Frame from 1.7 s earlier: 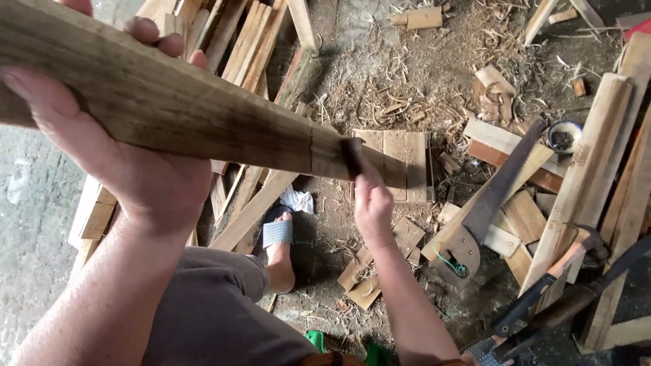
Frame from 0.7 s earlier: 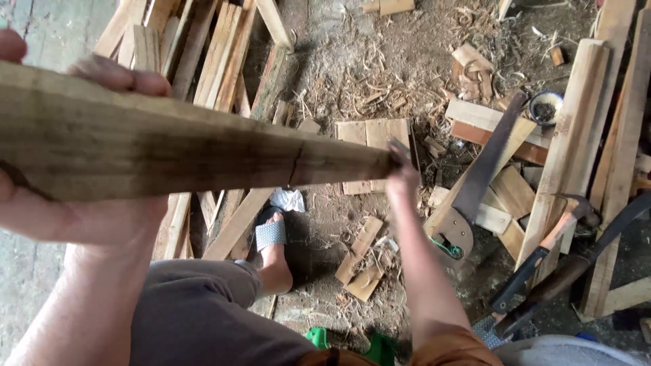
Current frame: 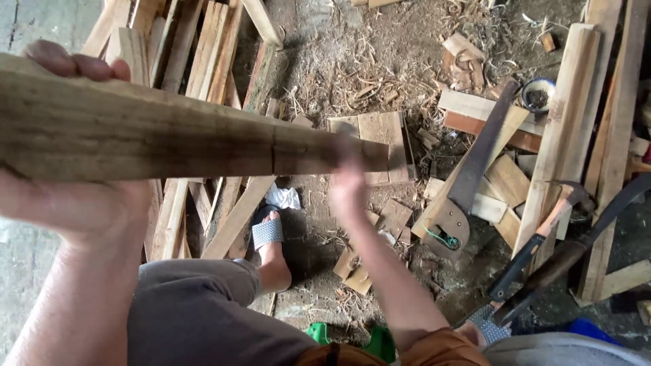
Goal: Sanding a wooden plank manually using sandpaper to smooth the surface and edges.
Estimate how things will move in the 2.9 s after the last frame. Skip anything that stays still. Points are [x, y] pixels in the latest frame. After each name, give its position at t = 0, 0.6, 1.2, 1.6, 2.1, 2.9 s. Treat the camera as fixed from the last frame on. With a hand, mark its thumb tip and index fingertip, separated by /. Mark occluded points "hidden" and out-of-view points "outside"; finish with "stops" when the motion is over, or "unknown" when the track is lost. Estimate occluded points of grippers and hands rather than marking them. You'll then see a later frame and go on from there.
long wooden plank: [188, 137] [195, 129] [165, 128] [182, 126] stops
piece of sandpaper: [344, 140] [299, 149] [380, 158] [397, 162] [369, 161] [373, 159]
left hand: outside/[46, 77] outside/[29, 59] outside/[13, 58] outside/[27, 50] outside/[65, 65] outside/[55, 60]
right hand: [342, 150]/[333, 144] [305, 171]/[296, 167] [388, 164]/[390, 159] [405, 160]/[413, 150] [365, 172]/[368, 174] [374, 169]/[375, 167]

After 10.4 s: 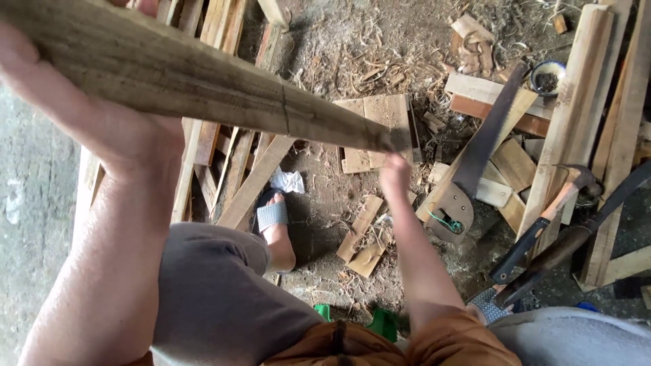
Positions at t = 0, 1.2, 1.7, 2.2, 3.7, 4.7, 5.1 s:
long wooden plank: [193, 79] hidden [263, 40] [251, 51] [246, 73] [245, 68] [231, 51]
piece of sandpaper: [395, 143] [360, 110] [383, 93] [357, 98] [386, 114] [390, 114] [402, 140]
right hand: [387, 156]/[381, 163] [365, 131]/[368, 106] [386, 121]/[385, 100] [366, 128]/[364, 101] [377, 118]/[381, 99] [387, 114]/[381, 104] [399, 145]/[394, 154]

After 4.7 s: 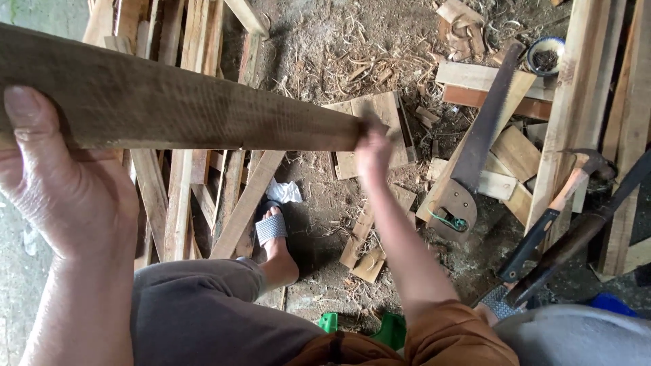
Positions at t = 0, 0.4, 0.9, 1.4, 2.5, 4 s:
long wooden plank: [188, 110] [163, 99] [98, 95] [108, 97] [120, 102] [49, 82]
piece of sandpaper: [368, 122] [391, 141] [342, 129] [331, 133] [350, 123] [363, 129]
left hand: [27, 103]/[14, 69] [36, 91]/outside [83, 95]/[77, 88] [64, 92]/[41, 55] [119, 111]/[119, 100] [106, 98]/[94, 80]
right hand: [365, 121]/[357, 113] [389, 147]/[384, 157] [348, 131]/[342, 122] [342, 144]/[330, 134] [340, 147]/[349, 116] [368, 147]/[361, 133]

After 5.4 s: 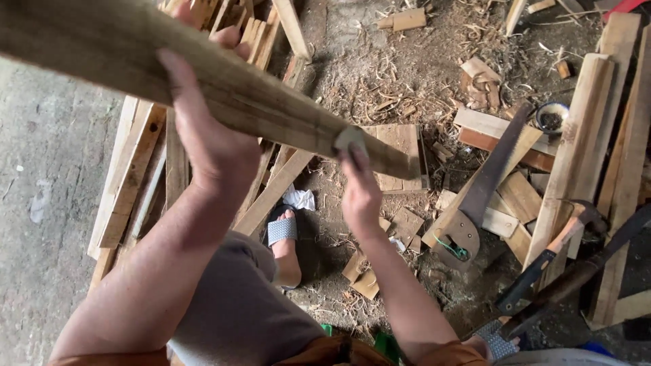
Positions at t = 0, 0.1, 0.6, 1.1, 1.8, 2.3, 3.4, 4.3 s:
long wooden plank: [214, 81] [222, 91] [239, 91] [249, 96] [243, 101] [288, 116] [266, 104] [262, 96]
piece of sandpaper: [349, 141] [384, 153] [384, 158] [377, 147] [397, 165] [327, 143] [383, 152] [363, 150]
left hand: [170, 62]/[186, 13] [162, 62]/[175, 17] [150, 50]/[176, 1] [169, 56]/[196, 8] [168, 62]/[185, 15] [172, 65]/[189, 32] [181, 55]/[180, 15] [199, 56]/[209, 24]
right hand: [353, 172]/[349, 154] [383, 179]/[380, 164] [383, 185]/[380, 170] [386, 153]/[379, 141] [399, 175]/[399, 174] [330, 177]/[336, 157] [379, 171]/[382, 172] [355, 166]/[348, 157]

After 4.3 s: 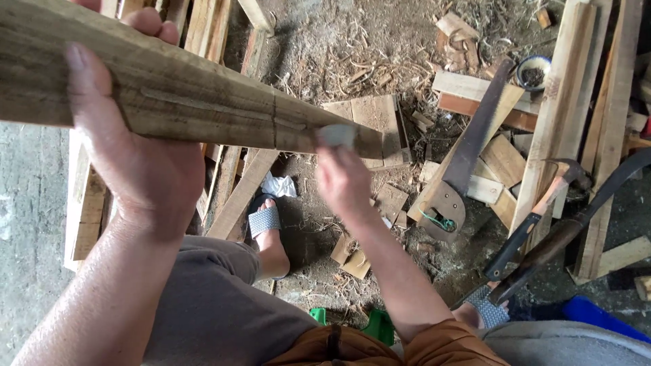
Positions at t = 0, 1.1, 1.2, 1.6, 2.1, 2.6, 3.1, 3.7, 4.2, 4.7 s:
long wooden plank: [188, 97] [176, 100] [178, 96] [187, 98] [177, 99] [166, 91] [159, 104] [152, 120] [169, 118] [203, 127]
piece of sandpaper: [335, 136] [366, 148] [369, 146] [325, 143] [339, 146] [389, 155] [363, 135] [354, 120] [394, 148] [376, 122]
left hand: [74, 58]/[99, 7] [63, 56]/[81, 4] [65, 53]/[83, 3] [66, 55]/[85, 6] [63, 53]/[78, 5] [73, 52]/[91, 3] [74, 70]/[117, 3] [117, 115]/[137, 41] [94, 95]/[136, 33] [105, 120]/[130, 67]
right hand: [328, 155]/[319, 146] [361, 161]/[363, 150] [360, 164]/[365, 146] [332, 162]/[328, 176] [339, 158]/[334, 164] [390, 153]/[387, 151] [358, 146]/[355, 144] [350, 145]/[347, 146] [396, 159]/[393, 166] [372, 128]/[380, 103]

